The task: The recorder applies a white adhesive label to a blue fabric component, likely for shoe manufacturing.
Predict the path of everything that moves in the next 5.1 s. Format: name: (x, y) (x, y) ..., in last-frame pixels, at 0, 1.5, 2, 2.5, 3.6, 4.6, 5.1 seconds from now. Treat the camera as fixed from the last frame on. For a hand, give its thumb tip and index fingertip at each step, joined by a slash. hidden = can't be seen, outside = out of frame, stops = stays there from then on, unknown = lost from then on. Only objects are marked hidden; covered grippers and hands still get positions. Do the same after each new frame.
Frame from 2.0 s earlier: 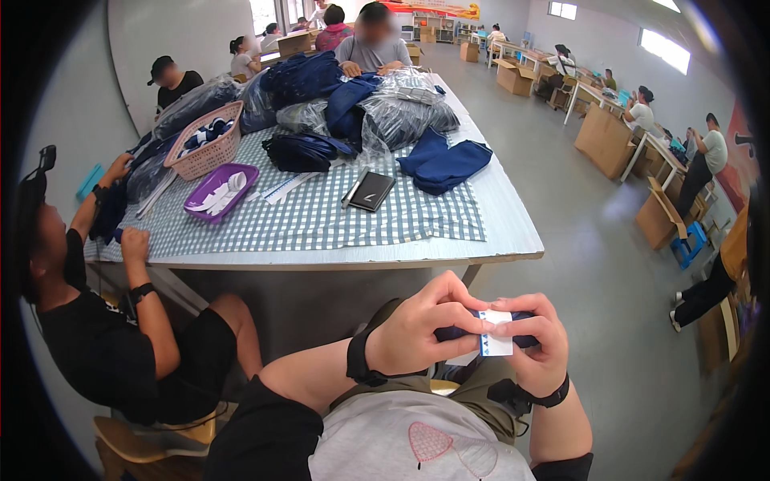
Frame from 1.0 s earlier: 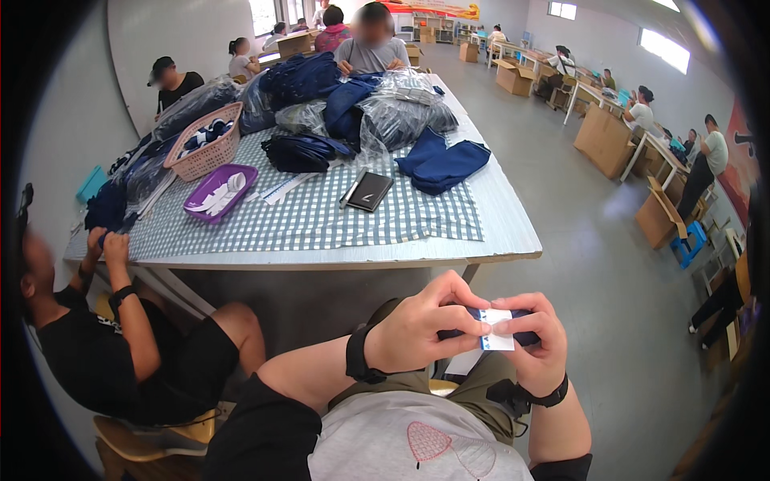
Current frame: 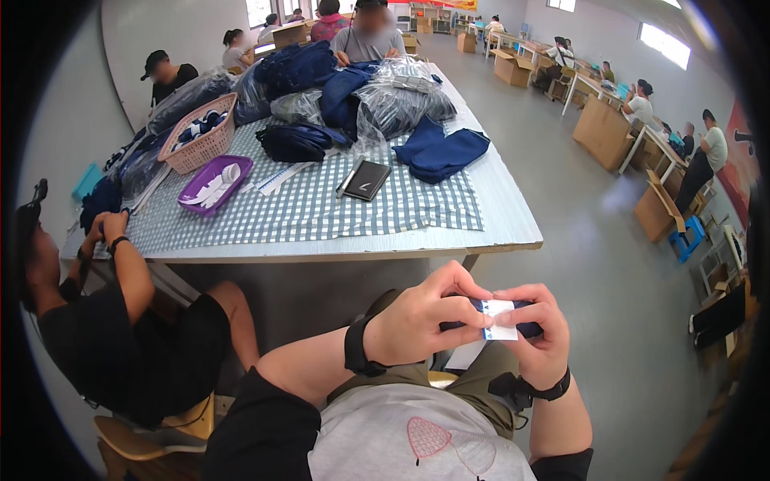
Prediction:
rolled navy blue fabric: (493, 317) (494, 302) (493, 294) (491, 298) (498, 299) (504, 315) (504, 308)
white label strip with blue pattern: (499, 320) (502, 302) (511, 298) (505, 307) (502, 308) (500, 324) (502, 311)
left hand: (477, 339)/(486, 327) (480, 324)/(483, 313) (488, 328)/(497, 262) (488, 299)/(497, 269) (500, 311)/(504, 274) (487, 340)/(506, 280) (491, 333)/(517, 261)
right hand: (501, 331)/(505, 319) (500, 316)/(500, 300) (508, 312)/(511, 294) (503, 324)/(505, 309) (504, 342)/(503, 330) (511, 339)/(509, 298) (502, 338)/(517, 282)

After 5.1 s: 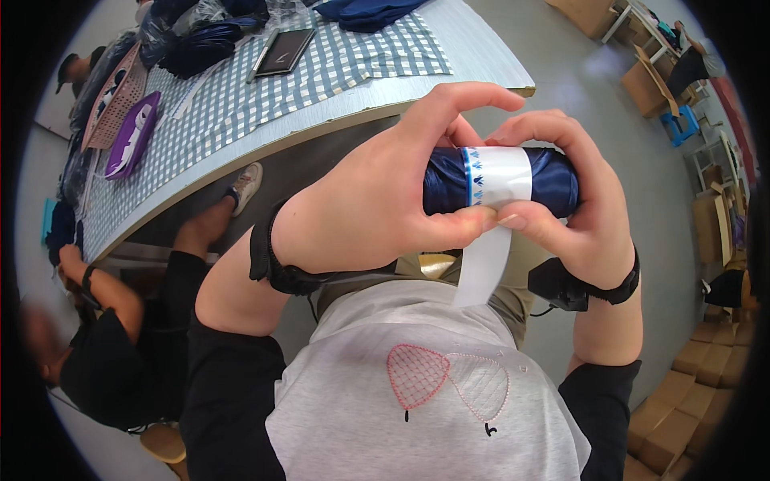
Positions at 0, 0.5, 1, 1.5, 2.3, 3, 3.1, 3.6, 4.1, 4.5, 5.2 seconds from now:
rolled navy blue fabric: (500, 182) (507, 197) (501, 182) (490, 180) (484, 111) (487, 117) (480, 127) (465, 125) (463, 133) (462, 143) (470, 153)
white label strip with blue pattern: (497, 186) (503, 205) (505, 192) (492, 189) (472, 179) (455, 162) (479, 126) (472, 89) (466, 99) (463, 109) (465, 124)
left hand: (483, 223)/(510, 104) (481, 231)/(529, 114) (479, 224)/(505, 55) (476, 216)/(516, 87) (462, 162)/(482, 154) (464, 132)/(480, 116) (461, 119)/(465, 100) (468, 121)/(454, 67) (466, 119)/(453, 79) (462, 117)/(455, 90) (463, 126)/(462, 110)
right hand: (503, 233)/(515, 137) (503, 241)/(512, 158) (509, 231)/(503, 151) (500, 212)/(489, 155) (486, 126)/(482, 94) (493, 118)/(477, 102) (499, 116)/(477, 102) (465, 152)/(476, 107) (462, 158)/(490, 74) (463, 166)/(495, 71) (473, 183)/(499, 78)

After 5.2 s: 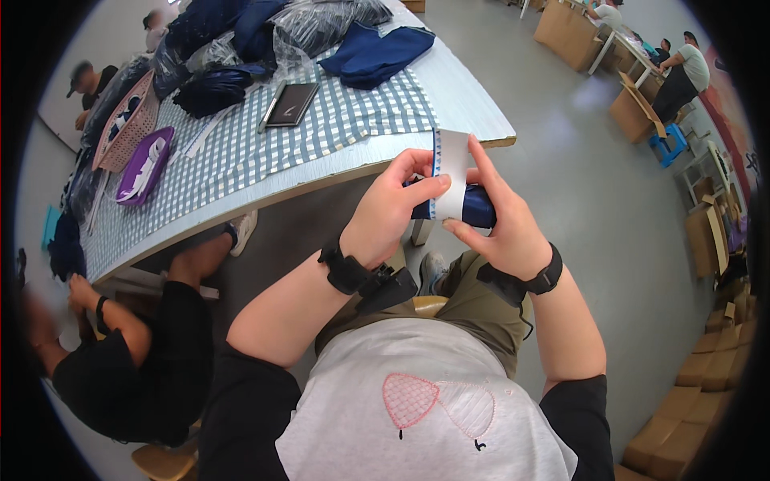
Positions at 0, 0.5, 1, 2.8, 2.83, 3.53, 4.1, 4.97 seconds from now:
rolled navy blue fabric: (454, 202) (454, 197) (413, 195) (428, 205) (428, 205) (470, 215) (469, 223) (479, 216)
white label strip with blue pattern: (449, 177) (457, 181) (410, 171) (423, 196) (422, 196) (468, 208) (471, 219) (487, 217)
left hand: (447, 179)/(447, 164) (454, 190)/(447, 170) (401, 192)/(391, 165) (411, 203)/(406, 183) (411, 204)/(409, 182) (467, 207)/(460, 187) (469, 216)/(463, 200) (472, 216)/(465, 200)
right hand: (457, 229)/(476, 135) (456, 219)/(478, 140) (421, 223)/(435, 183) (436, 235)/(448, 200) (437, 236)/(449, 200) (471, 240)/(490, 200) (473, 245)/(487, 204) (474, 244)/(487, 197)

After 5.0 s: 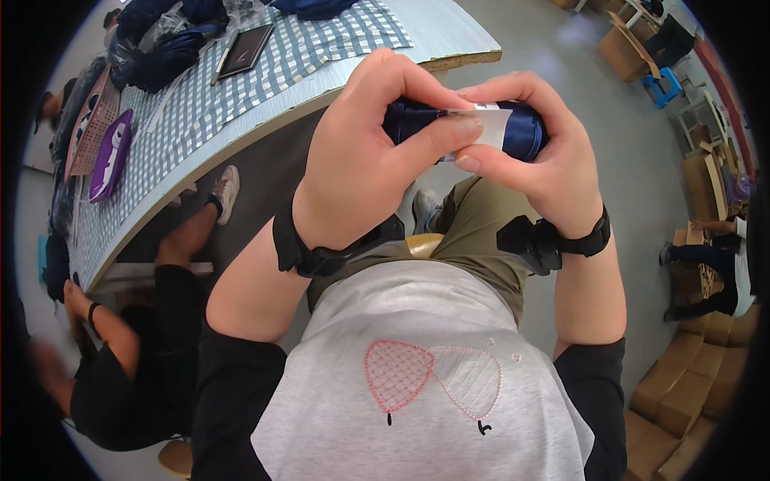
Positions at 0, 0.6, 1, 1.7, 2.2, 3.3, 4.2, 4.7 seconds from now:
rolled navy blue fabric: (467, 129) (481, 135) (492, 127) (483, 120) (481, 121) (480, 124) (493, 117) (476, 131)
white label strip with blue pattern: (478, 130) (487, 132) (495, 131) (483, 123) (483, 123) (481, 124) (500, 120) (483, 133)
left hand: (457, 130)/(446, 111) (463, 147)/(460, 136) (468, 168)/(486, 150) (461, 164)/(472, 149) (465, 164)/(476, 149) (463, 167)/(471, 159) (122, 123)/(124, 122) (101, 153)/(98, 147)
right hand: (464, 164)/(475, 107) (484, 155)/(495, 102) (495, 148)/(507, 97) (511, 150)/(499, 102) (506, 149)/(497, 103) (505, 151)/(496, 106) (501, 133)/(512, 107) (482, 148)/(493, 115)

